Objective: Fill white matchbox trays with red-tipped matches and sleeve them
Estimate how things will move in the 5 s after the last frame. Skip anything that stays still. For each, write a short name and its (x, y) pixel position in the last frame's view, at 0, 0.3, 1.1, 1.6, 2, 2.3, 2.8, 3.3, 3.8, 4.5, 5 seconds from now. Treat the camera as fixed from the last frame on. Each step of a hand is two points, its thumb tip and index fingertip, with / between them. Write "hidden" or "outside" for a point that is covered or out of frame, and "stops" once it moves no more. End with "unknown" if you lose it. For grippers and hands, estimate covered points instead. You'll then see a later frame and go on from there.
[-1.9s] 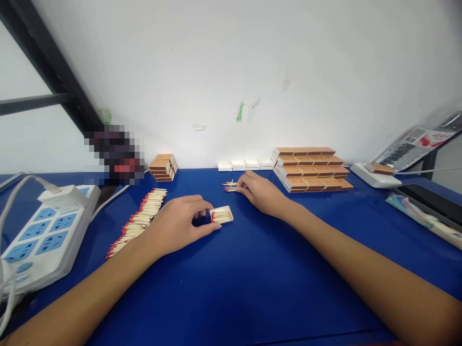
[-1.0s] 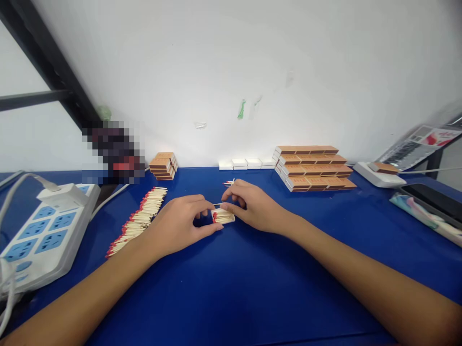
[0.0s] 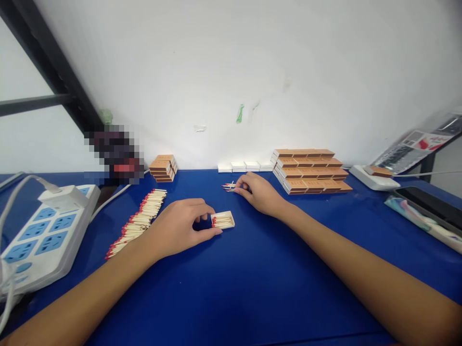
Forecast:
white matchbox tray with matches: (223, 220) (219, 216) (215, 211) (217, 211) (219, 214) (219, 214) (219, 215) (219, 216) (220, 215) (213, 209) (219, 212)
red-tipped match: (231, 189) (230, 191) (224, 198) (219, 206) hidden hidden hidden hidden hidden hidden hidden
red-tipped match: hidden hidden hidden hidden hidden hidden (228, 185) (229, 187) (228, 190) (226, 192) (217, 207)
left hand: (219, 230)/(216, 221) (216, 225)/(210, 219) (212, 219)/(207, 214) (214, 219)/(209, 213) (216, 223)/(211, 216) (216, 224)/(211, 219) (216, 224)/(210, 219) (217, 224)/(211, 218) (216, 224)/(210, 218) (212, 217)/(205, 212) (215, 220)/(210, 215)
right hand: (236, 189)/(238, 190) (236, 189)/(238, 192) (233, 194)/(234, 197) (227, 202)/(228, 204) (229, 194)/(231, 197) (230, 187)/(239, 188) (237, 183)/(231, 182) (238, 184)/(239, 186) (232, 188)/(233, 191) (232, 190)/(233, 193) (222, 202)/(225, 205)

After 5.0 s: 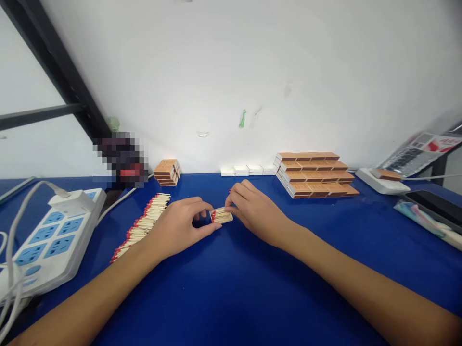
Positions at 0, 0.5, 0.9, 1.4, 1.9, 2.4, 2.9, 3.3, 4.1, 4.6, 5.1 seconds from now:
white matchbox tray with matches: (222, 216) (220, 216) (221, 216) (221, 218) (222, 217) (220, 216) (222, 218) (215, 207) (186, 182) (192, 186) (192, 187)
red-tipped match: hidden hidden hidden (235, 191) (235, 192) (226, 201) (220, 212) hidden hidden hidden hidden
red-tipped match: hidden hidden hidden hidden hidden hidden hidden (236, 191) (143, 292) (131, 285) (143, 270)
left hand: (218, 224)/(213, 219) (218, 224)/(213, 218) (218, 225)/(212, 220) (219, 226)/(213, 220) (219, 226)/(213, 221) (218, 225)/(212, 220) (220, 226)/(212, 221) (214, 216)/(208, 210) (186, 188)/(178, 185) (191, 192)/(184, 189) (190, 194)/(185, 189)
right hand: (225, 206)/(228, 209) (225, 206)/(228, 208) (226, 206)/(228, 211) (244, 189)/(237, 185) (241, 191)/(242, 194) (234, 198)/(235, 202) (228, 207)/(227, 214) (238, 196)/(241, 194) (152, 281)/(163, 282) (136, 278)/(144, 273) (156, 257)/(166, 256)

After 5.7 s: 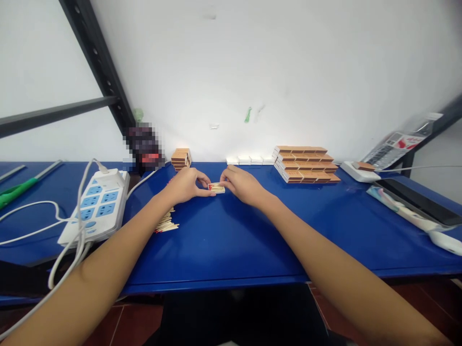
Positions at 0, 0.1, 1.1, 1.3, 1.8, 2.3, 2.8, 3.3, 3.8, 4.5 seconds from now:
right hand: (221, 183)/(221, 184) (221, 184)/(221, 186) (224, 184)/(217, 186) (224, 186)/(224, 188) (221, 187)/(220, 190) (224, 184)/(224, 186) (222, 184)/(223, 187) (222, 183)/(223, 184) (214, 187)/(212, 190) (176, 230)/(178, 232)

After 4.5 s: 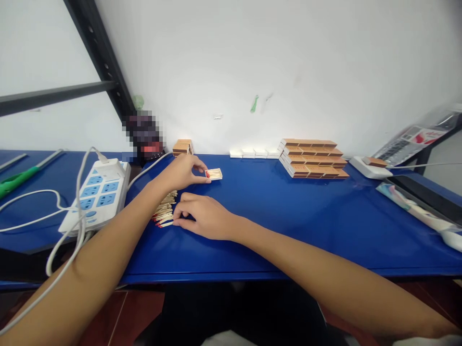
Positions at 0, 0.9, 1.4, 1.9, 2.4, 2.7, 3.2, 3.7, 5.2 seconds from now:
white matchbox tray with matches: (214, 175) (215, 179) (214, 182) (214, 182) (214, 182) (219, 182) (221, 184) (220, 183) (237, 195)
brown matchbox sleeve: (184, 142) (184, 142) (184, 142) (184, 142) (184, 142) (184, 142) (183, 139) (237, 150) (244, 188)
red-tipped match: (167, 224) (215, 175) (214, 179) hidden hidden hidden hidden hidden hidden
left hand: (212, 182)/(208, 174) (214, 187)/(210, 180) (215, 188)/(212, 182) (215, 188)/(211, 181) (215, 189)/(211, 182) (217, 188)/(213, 184) (218, 190)/(212, 186) (217, 189)/(214, 185) (240, 208)/(237, 188)
right hand: (176, 222)/(178, 223) (224, 179)/(223, 181) (218, 182)/(214, 184) (220, 181)/(214, 184) (221, 180)/(220, 183) (211, 160)/(211, 162) (181, 152)/(185, 147) (235, 158)/(239, 159) (245, 203)/(238, 189)

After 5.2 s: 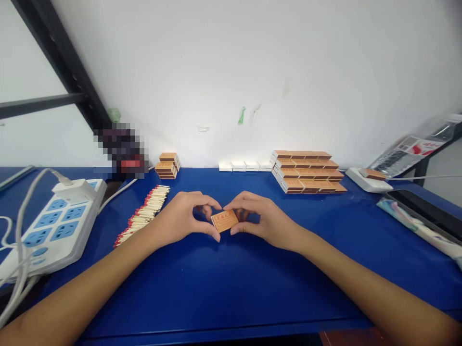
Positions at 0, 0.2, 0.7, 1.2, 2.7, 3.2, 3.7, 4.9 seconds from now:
brown matchbox sleeve: (225, 220) (224, 226) (341, 170) (340, 184) (339, 178) (335, 177) stops
left hand: (225, 239)/(222, 212) (225, 250)/(221, 218) (224, 224)/(219, 209) (222, 222)/(217, 209) (223, 224)/(215, 215) (223, 224)/(216, 215) (218, 216)/(212, 209) (173, 175)/(171, 177)
right hand: (231, 233)/(223, 214) (231, 241)/(220, 221) (337, 175)/(341, 171) (344, 188)/(342, 179) (332, 176)/(341, 181) (341, 167)/(342, 170) unknown

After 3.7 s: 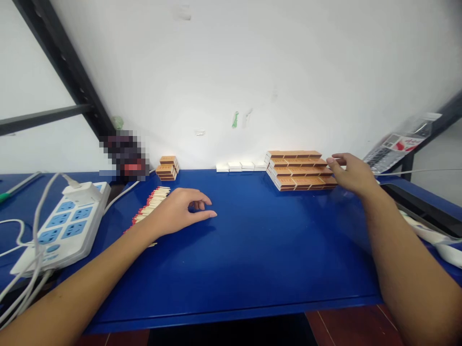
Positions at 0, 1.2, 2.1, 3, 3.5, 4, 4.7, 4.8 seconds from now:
empty white matchbox tray: (235, 165) (234, 168) (188, 181) (185, 184) (177, 174) stops
empty white matchbox tray: (235, 170) (234, 171) (201, 199) (232, 172) stops
bunch of red-tipped matches: hidden (138, 243) (138, 243) (138, 243) (138, 243) (135, 243) (146, 238) (161, 232)
left hand: (215, 212)/(210, 206) (173, 176)/(171, 179) (187, 189)/(185, 182) (181, 191)/(180, 185) (174, 182)/(173, 175) stops

